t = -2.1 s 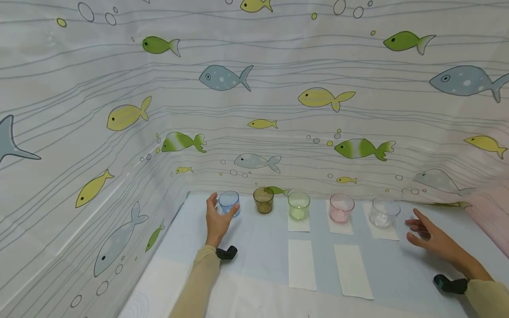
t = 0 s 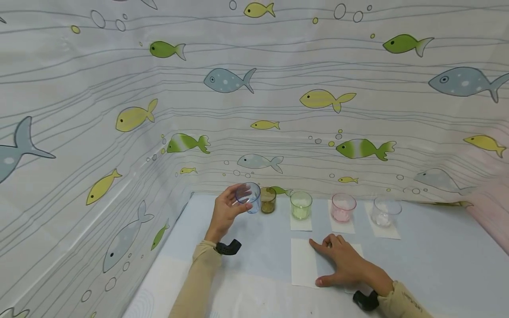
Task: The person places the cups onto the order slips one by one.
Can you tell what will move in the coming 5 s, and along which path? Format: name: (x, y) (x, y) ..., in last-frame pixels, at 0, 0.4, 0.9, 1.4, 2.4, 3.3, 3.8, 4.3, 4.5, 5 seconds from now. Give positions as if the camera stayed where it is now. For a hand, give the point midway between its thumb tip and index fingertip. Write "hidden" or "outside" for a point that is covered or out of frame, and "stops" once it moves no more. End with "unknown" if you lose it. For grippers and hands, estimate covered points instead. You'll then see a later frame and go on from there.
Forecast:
blue transparent cup: (249, 197) (263, 205) (299, 237) (308, 250) (307, 256) stops
left hand: (243, 196) (258, 205) (295, 236) (303, 250) (302, 255) (301, 255) (295, 236) (249, 202) (249, 203) (257, 197)
right hand: (308, 263) (308, 263) (309, 264) (312, 269) (311, 264) (355, 266) stops

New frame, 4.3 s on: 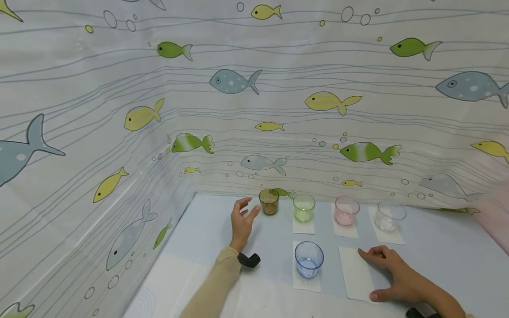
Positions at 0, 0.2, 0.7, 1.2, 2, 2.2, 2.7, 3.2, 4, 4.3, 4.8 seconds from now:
brown transparent cup: (270, 202) (270, 202) (270, 202) (271, 200) (273, 198) (279, 197) (309, 209) (345, 236) (360, 250) (359, 251) (367, 263)
left hand: (251, 203) (251, 204) (260, 198) (270, 197) (272, 196) (279, 195) (311, 207) (346, 236) (364, 251) (364, 251) (371, 263)

